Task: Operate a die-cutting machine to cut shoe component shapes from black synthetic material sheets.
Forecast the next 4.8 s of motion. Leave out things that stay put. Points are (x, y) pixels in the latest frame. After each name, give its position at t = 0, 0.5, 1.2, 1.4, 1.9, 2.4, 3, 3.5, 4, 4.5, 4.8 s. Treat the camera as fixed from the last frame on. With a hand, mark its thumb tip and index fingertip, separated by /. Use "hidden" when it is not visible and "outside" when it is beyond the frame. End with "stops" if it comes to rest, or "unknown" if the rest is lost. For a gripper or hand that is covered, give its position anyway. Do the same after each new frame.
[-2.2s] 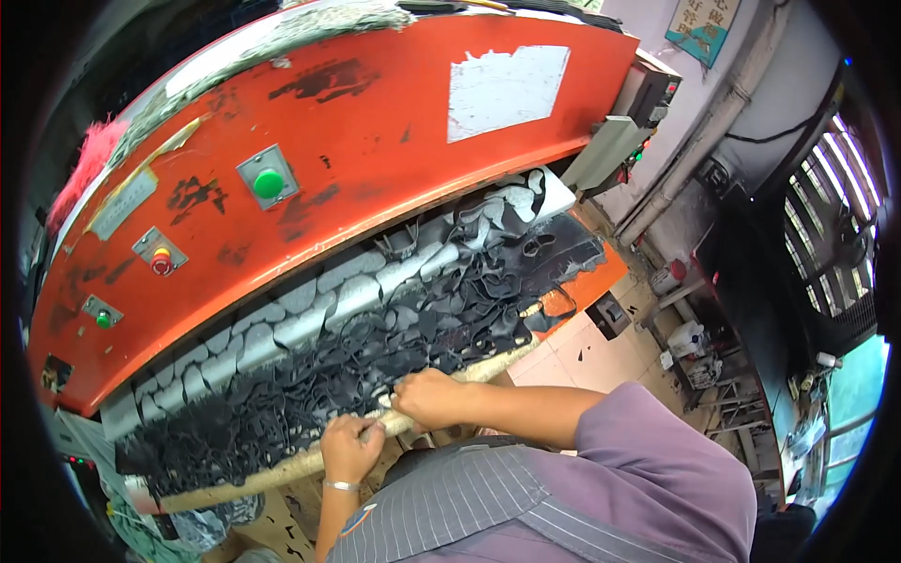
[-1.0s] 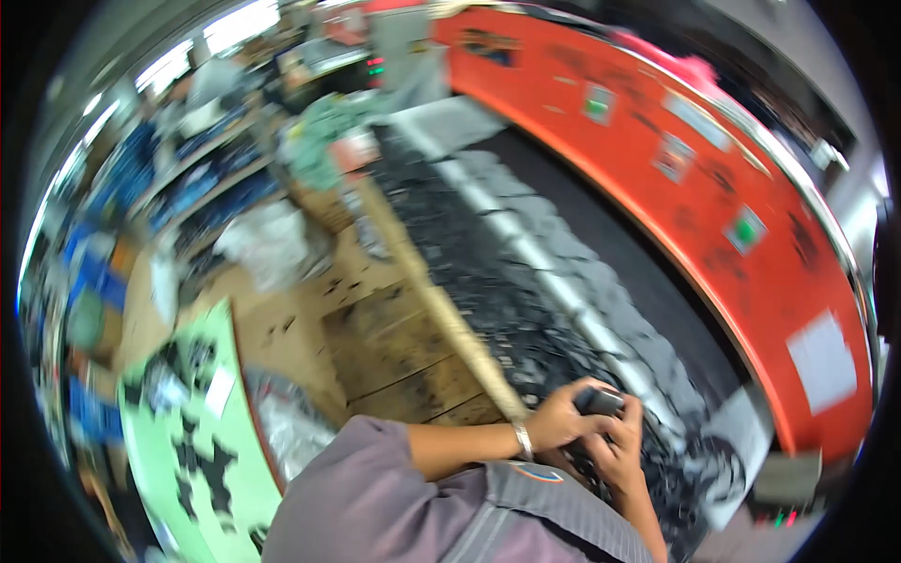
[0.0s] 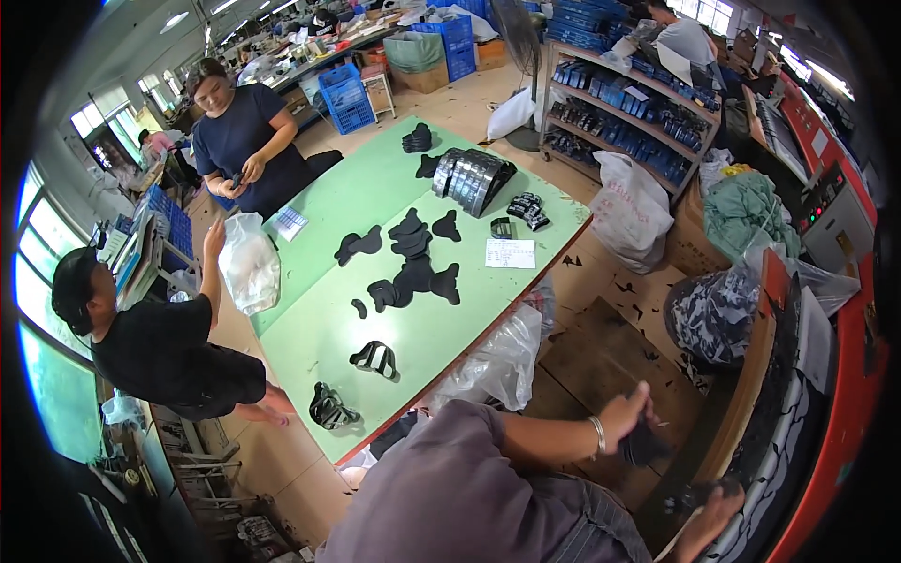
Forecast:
large bell-shaped metal cutting die: (704, 495) (710, 504) (717, 514) stops
stack of black cut pieces: (641, 441) (418, 249) hidden hidden hidden hidden hidden hidden hidden hidden hidden
left hand: (643, 382)/(643, 410) (466, 259)/(447, 244) (735, 347)/(733, 340) (769, 461)/(770, 456) outside outside outside (830, 387)/(841, 362) (717, 463)/(717, 459) (704, 473)/(705, 464) (710, 474)/(712, 468)
right hand: (714, 496)/(722, 485) (699, 559)/(711, 559) outside outside outside outside outside unknown

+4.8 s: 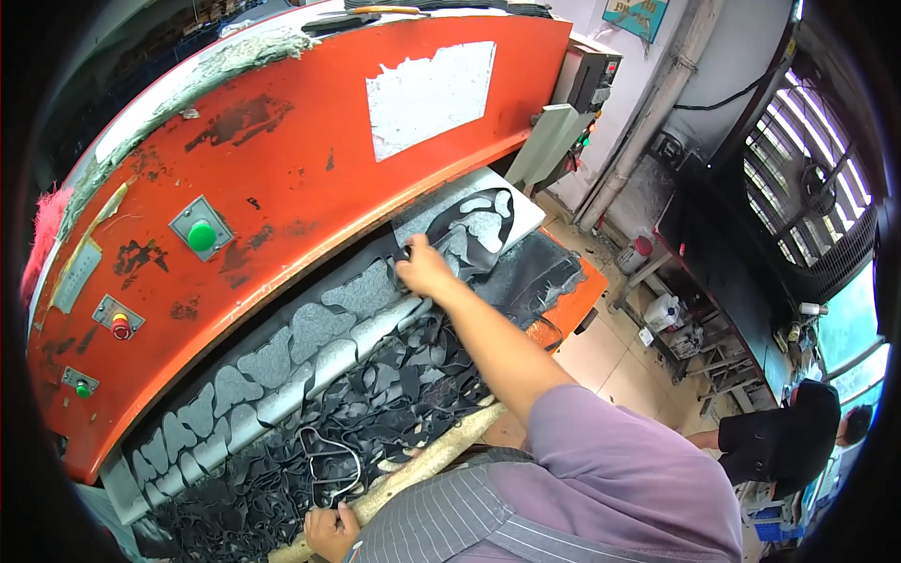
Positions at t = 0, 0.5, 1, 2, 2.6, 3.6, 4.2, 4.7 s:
large bell-shaped metal cutting die: (329, 464) (329, 464) (329, 464) (329, 464) (352, 488) (180, 457) (177, 465) (175, 466)
small metal cutting die: (404, 253) (485, 261) hidden hidden hidden hidden hidden hidden
black synthetic material sheet: (268, 324) (268, 324) (261, 348) (274, 363) stops
left hand: (336, 510)/(334, 515) (320, 516)/(323, 526) (193, 462)/(178, 458) (220, 487)/(216, 489) (266, 524)/(235, 498) (185, 493)/(162, 478) (181, 494)/(173, 484) (181, 497)/(167, 486)
right hand: (397, 269)/(409, 248) (470, 284)/(476, 250) (433, 260)/(425, 242) (501, 276)/(470, 256) (364, 456)/(337, 453) (189, 447)/(199, 445) (201, 473)/(184, 448) (197, 478)/(181, 454)

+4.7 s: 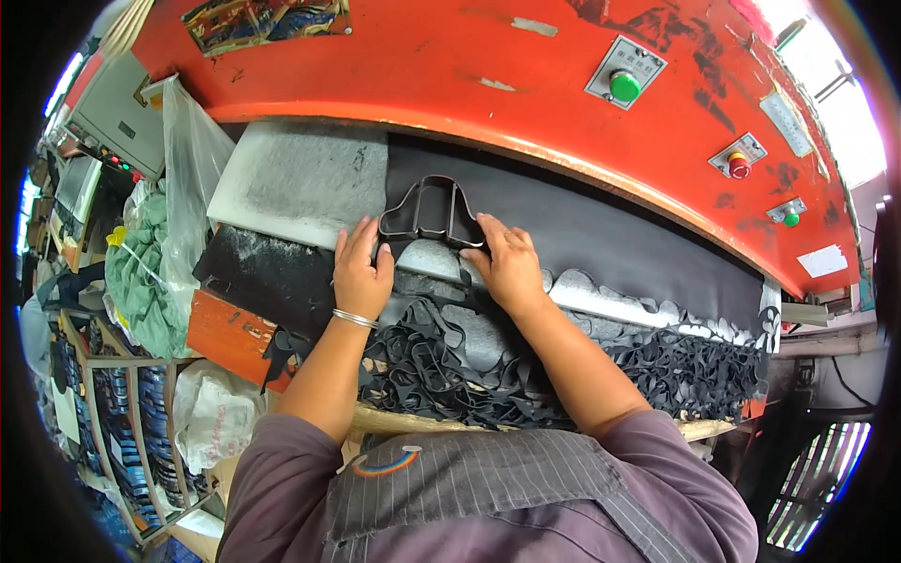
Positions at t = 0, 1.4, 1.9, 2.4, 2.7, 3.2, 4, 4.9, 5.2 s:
large bell-shaped metal cutting die: (434, 214) hidden (397, 221) (508, 212) (511, 217) (514, 226) hidden (519, 229) (513, 232)
left hand: (382, 247)/(375, 220) (418, 400)/(404, 403) (421, 320)/(410, 290) (457, 242)/(448, 201) (459, 236)/(445, 186) (455, 238)/(446, 190) (643, 193)/(627, 190) (463, 382)/(431, 388) (476, 292)/(483, 255)
right hand: (466, 254)/(481, 217) (640, 305)/(673, 282) (401, 223)/(397, 219) (542, 209)/(549, 186) (510, 257)/(542, 213) (511, 270)/(538, 237) (807, 254)/(815, 268) (549, 232)/(531, 218) (509, 226)/(489, 219)

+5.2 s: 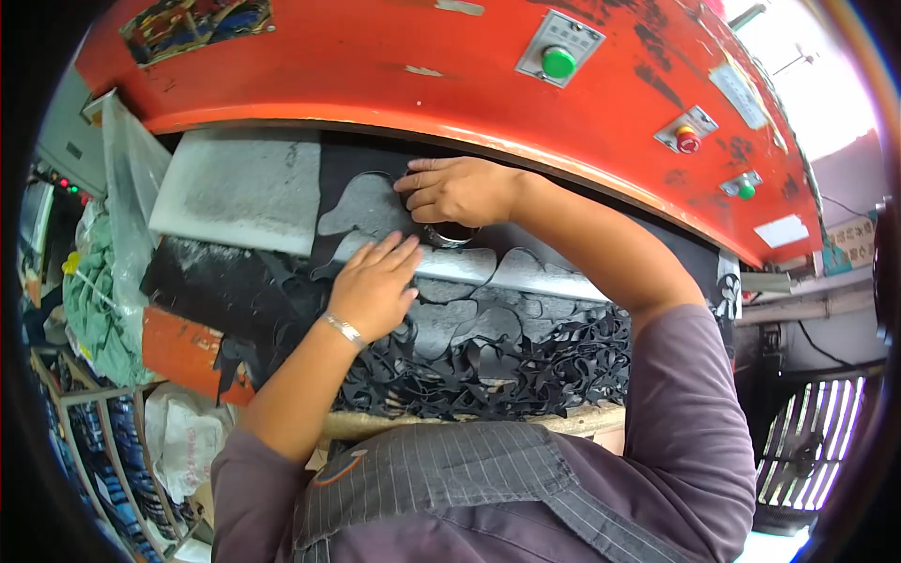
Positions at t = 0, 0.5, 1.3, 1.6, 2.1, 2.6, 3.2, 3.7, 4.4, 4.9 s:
large bell-shaped metal cutting die: (448, 222) (512, 210) (511, 211) (498, 226) hidden hidden (505, 244) (562, 237) (578, 239) (618, 273)
left hand: (412, 291)/(416, 250) (459, 251)/(463, 199) (441, 253)/(451, 198) (449, 232)/(448, 183) (526, 264)/(495, 284) (481, 415)/(467, 420) (483, 384)/(484, 349) (515, 257)/(504, 209) (513, 258)/(506, 205) (572, 172)/(559, 171)
right hand: (442, 217)/(420, 210) (534, 209)/(548, 193) (528, 259)/(545, 217) (602, 239)/(636, 203) (709, 253)/(731, 240) (515, 436)/(519, 412) (484, 218)/(482, 213) (578, 233)/(587, 238) (551, 277)/(582, 249) (761, 225)/(771, 216)

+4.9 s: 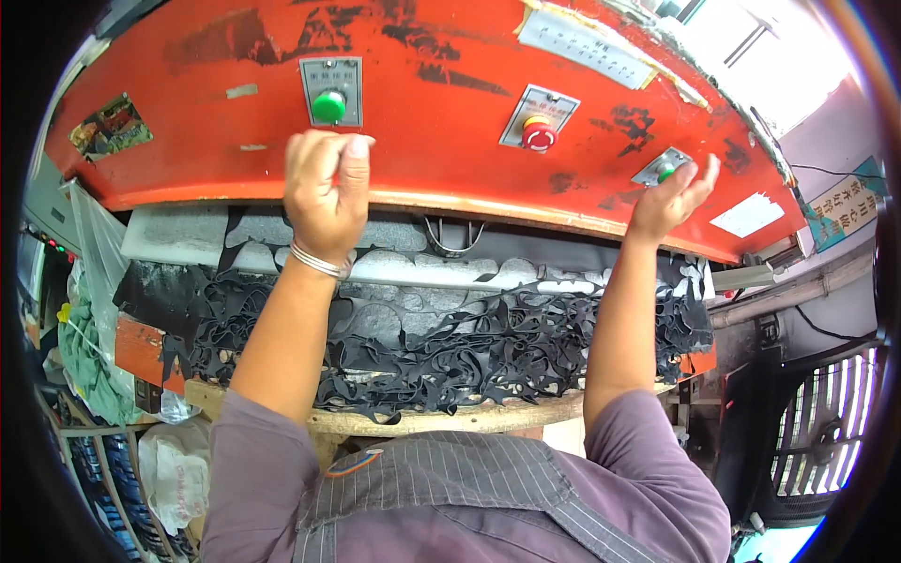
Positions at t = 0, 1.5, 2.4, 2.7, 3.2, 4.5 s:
large bell-shaped metal cutting die: (453, 234) (476, 219) (510, 228) (506, 227) (516, 238) (483, 232)
left hand: (365, 146)/(364, 150) (418, 296)/(423, 262) (459, 270)/(457, 219) (455, 272)/(452, 219) (344, 139)/(341, 143) (408, 415)/(399, 417)
right hand: (679, 162)/(698, 152) (473, 206)/(468, 191) (524, 262)/(541, 227) (520, 262)/(537, 228) (633, 171)/(678, 151) (484, 225)/(478, 224)

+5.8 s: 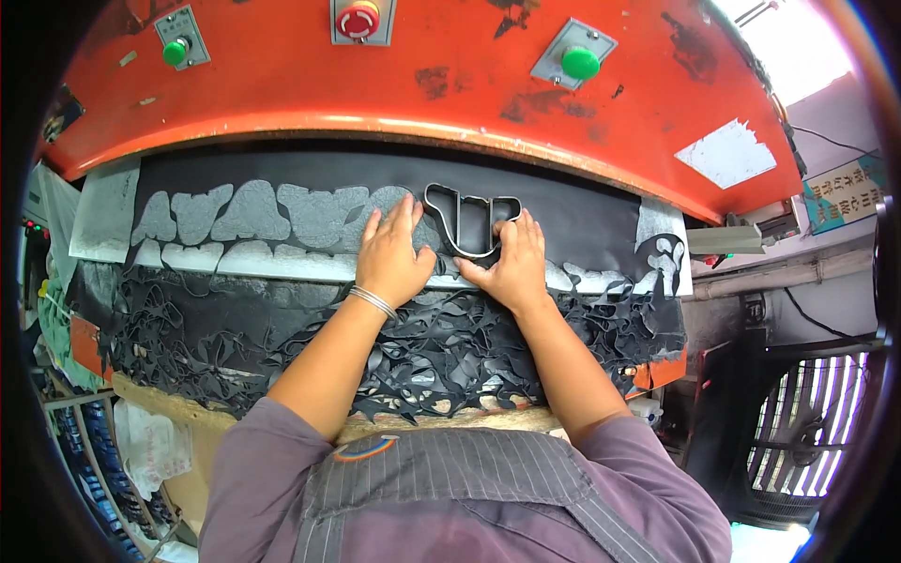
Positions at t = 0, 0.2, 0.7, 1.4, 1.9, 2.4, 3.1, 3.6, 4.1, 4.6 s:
large bell-shaped metal cutting die: (470, 221) (472, 219) (472, 219) (472, 219) (499, 219) (524, 224) (541, 239) (539, 239) (553, 247) hidden
left hand: (421, 248)/(401, 194) (370, 211)/(358, 173) (209, 207)/(211, 232) (415, 398)/(398, 394) (444, 258)/(439, 231) (474, 256)/(463, 210) (501, 275)/(492, 236) (498, 275)/(489, 237) (149, 127)/(161, 135) (457, 399)/(450, 390)
right hand: (460, 263)/(495, 228) (478, 258)/(537, 199) (500, 267)/(527, 252) (454, 324)/(445, 307) (466, 197)/(456, 191) (548, 236)/(549, 213) (568, 282)/(574, 245) (567, 279)/(572, 244) (592, 185)/(623, 153) (489, 423)/(490, 384)

